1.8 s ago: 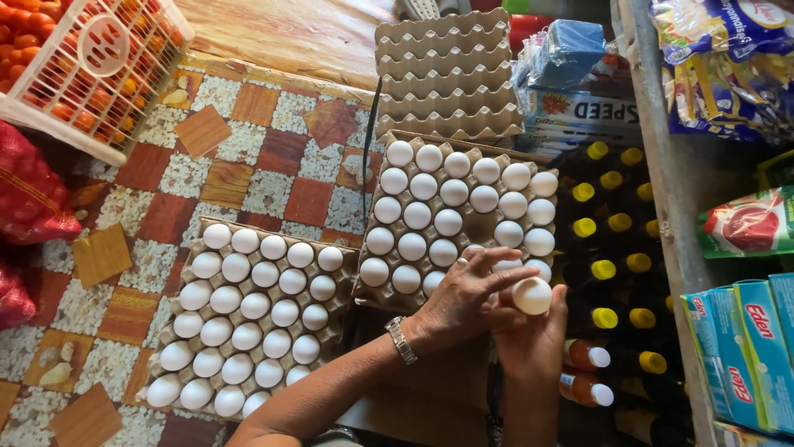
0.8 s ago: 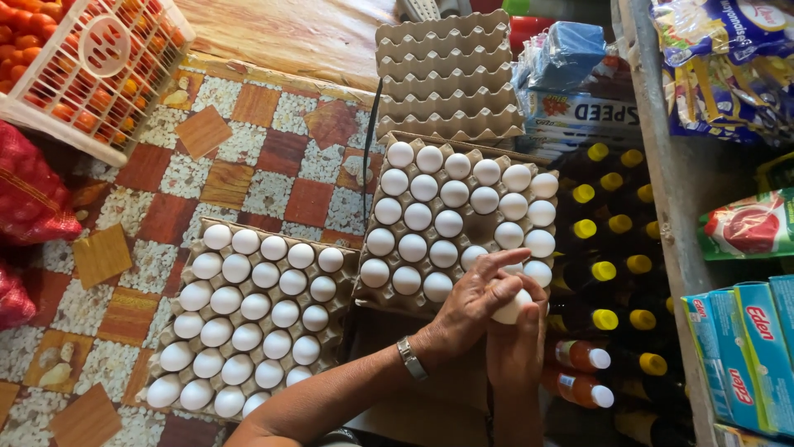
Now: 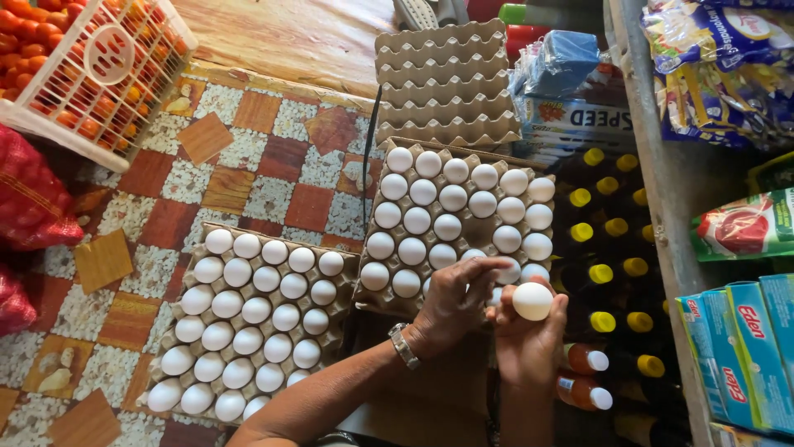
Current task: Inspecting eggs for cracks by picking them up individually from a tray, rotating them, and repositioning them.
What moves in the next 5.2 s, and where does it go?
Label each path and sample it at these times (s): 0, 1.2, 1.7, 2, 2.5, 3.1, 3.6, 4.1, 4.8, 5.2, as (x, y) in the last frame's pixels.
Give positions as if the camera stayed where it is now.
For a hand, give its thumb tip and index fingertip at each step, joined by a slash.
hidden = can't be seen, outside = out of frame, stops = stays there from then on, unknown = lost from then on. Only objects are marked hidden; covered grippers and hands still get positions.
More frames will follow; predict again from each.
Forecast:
white egg: (532, 300) (507, 306) (507, 311) (516, 310) (531, 318) (513, 318) (515, 313) (534, 313) (526, 307) (538, 306)
left hand: (498, 273)/(507, 265) (523, 312)/(532, 281) (498, 280)/(519, 275) (499, 295)/(522, 275) (528, 339)/(546, 303) (518, 303)/(535, 276) (502, 286)/(518, 263) (524, 320)/(544, 297) (526, 324)/(530, 286) (522, 315)/(533, 292)
right hand: (565, 297)/(534, 278) (538, 307)/(519, 279) (541, 307)/(509, 289) (552, 309)/(522, 288) (561, 303)/(519, 284) (536, 308)/(511, 284) (549, 308)/(520, 292) (566, 312)/(540, 292) (556, 315)/(539, 290) (546, 314)/(558, 294)

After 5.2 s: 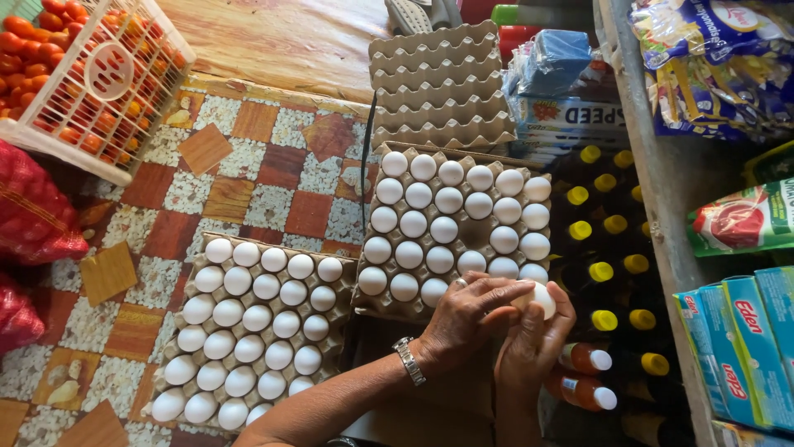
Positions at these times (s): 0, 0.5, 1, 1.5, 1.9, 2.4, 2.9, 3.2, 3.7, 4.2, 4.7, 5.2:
white egg: (535, 302) (529, 299) (523, 297) (563, 281) (499, 233) (482, 228) (477, 229) stops
left hand: (518, 311)/(528, 287) (512, 294)/(522, 274) (509, 293)/(492, 317) (475, 246)/(475, 271) (458, 250)/(457, 240) (465, 271)/(464, 231) (466, 272)/(463, 238) (465, 273)/(463, 240) (463, 275)/(461, 242) stops
right hand: (542, 309)/(555, 289) (528, 309)/(550, 291) (520, 308)/(542, 289) (568, 285)/(592, 270) (485, 244)/(509, 213) (469, 243)/(481, 216) (465, 243)/(473, 220) (476, 244)/(480, 218) (495, 246)/(493, 231) (496, 249)/(496, 236) (555, 278)/(557, 267) (564, 288)/(551, 323)

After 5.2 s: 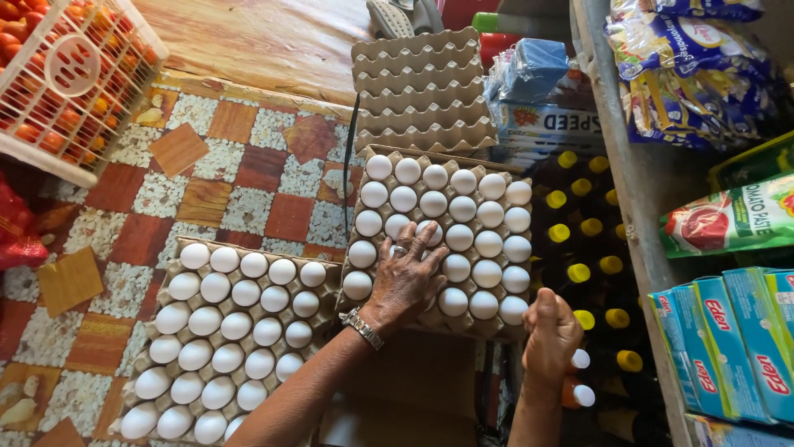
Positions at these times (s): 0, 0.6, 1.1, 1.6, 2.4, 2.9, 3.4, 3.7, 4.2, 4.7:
right hand: (546, 292)/(534, 326) (582, 295)/(549, 322) (552, 301)/(542, 308) (549, 297)/(553, 302) (554, 294)/(540, 295) (542, 292)/(534, 290) (530, 278)/(535, 272) (534, 273)/(544, 264) (461, 300)/(469, 281) (452, 319)/(447, 288)

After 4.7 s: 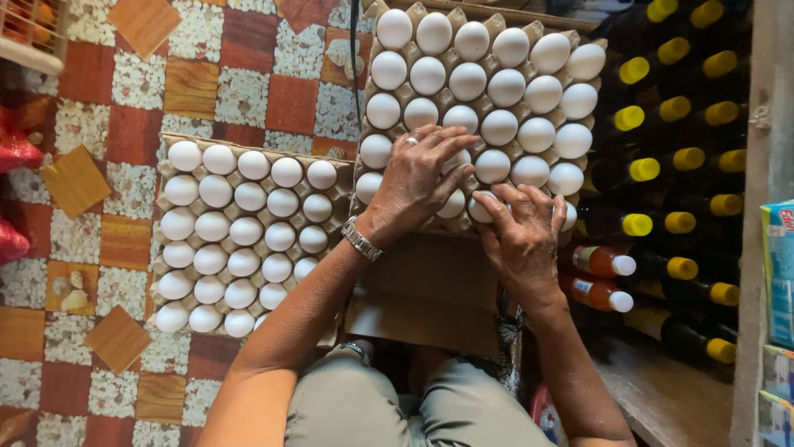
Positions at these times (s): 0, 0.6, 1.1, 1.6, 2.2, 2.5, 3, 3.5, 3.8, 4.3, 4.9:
white egg: (484, 206) (519, 215) (520, 235) (519, 232) (514, 234) (513, 239) (519, 233) (521, 232) (515, 229) (515, 235) (514, 237)
left hand: (476, 167)/(478, 140) (500, 228)/(515, 176) (519, 266)/(538, 206) (523, 260)/(535, 204) (523, 243)/(533, 211) (506, 208)/(524, 202) (536, 260)/(529, 208) (526, 237)/(527, 202) (534, 255)/(528, 201) (498, 196)/(516, 188) (492, 187)/(501, 188)
right hand: (479, 227)/(476, 193) (507, 232)/(541, 200) (547, 251)/(532, 220) (546, 245)/(522, 216) (527, 252)/(527, 217) (492, 256)/(536, 224) (528, 252)/(546, 218) (501, 237)/(541, 220) (523, 242)/(543, 214) (491, 244)/(542, 219) (488, 247)/(538, 223)

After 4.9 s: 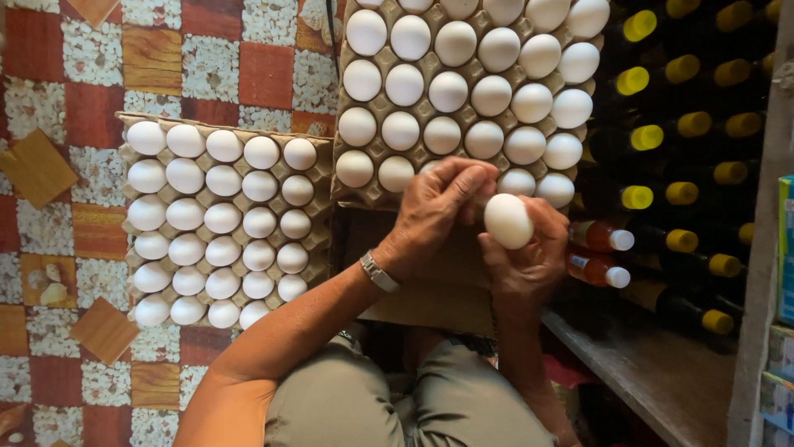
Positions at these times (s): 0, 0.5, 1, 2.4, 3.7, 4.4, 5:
white egg: (507, 220) (503, 194) (471, 191) stops
white egg with brown stains: (484, 139) (484, 139) (484, 139) (479, 139) (533, 188) (580, 235) (597, 192)
left hand: (483, 166)/(494, 166) (447, 151)/(451, 164) (469, 208)/(468, 184) (424, 187)/(431, 177) (540, 250)/(523, 170) (536, 263)/(582, 224) (558, 203)/(576, 154)
right hand: (480, 231)/(534, 203) (480, 206)/(517, 171) (463, 210)/(467, 174) (468, 160)/(464, 125) (565, 193)/(522, 174) (634, 223)/(519, 191) (673, 190)/(632, 153)

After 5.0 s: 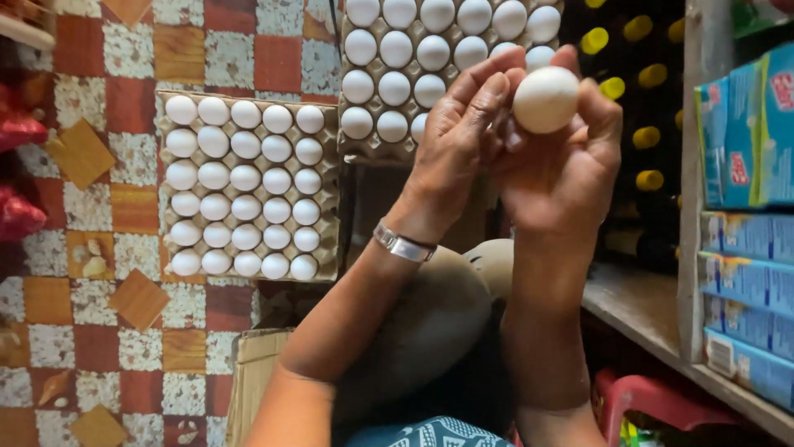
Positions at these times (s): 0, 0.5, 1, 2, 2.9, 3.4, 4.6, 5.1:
white egg with brown stains: (546, 99) (615, 119) (601, 169) (540, 93) (540, 148) (532, 154) (568, 141) (574, 144)
left hand: (503, 84)/(519, 57) (591, 152)/(589, 67) (602, 189)/(613, 91) (529, 91)/(543, 57) (495, 138)/(516, 144) (507, 162)/(527, 123) (550, 173)/(559, 112) (549, 146)/(549, 140)
right hand: (583, 70)/(560, 54) (662, 124)/(623, 89) (673, 130)/(572, 141) (589, 96)/(587, 82) (583, 147)/(591, 130) (578, 162)/(587, 127) (603, 166)/(621, 117) (599, 167)/(627, 131)

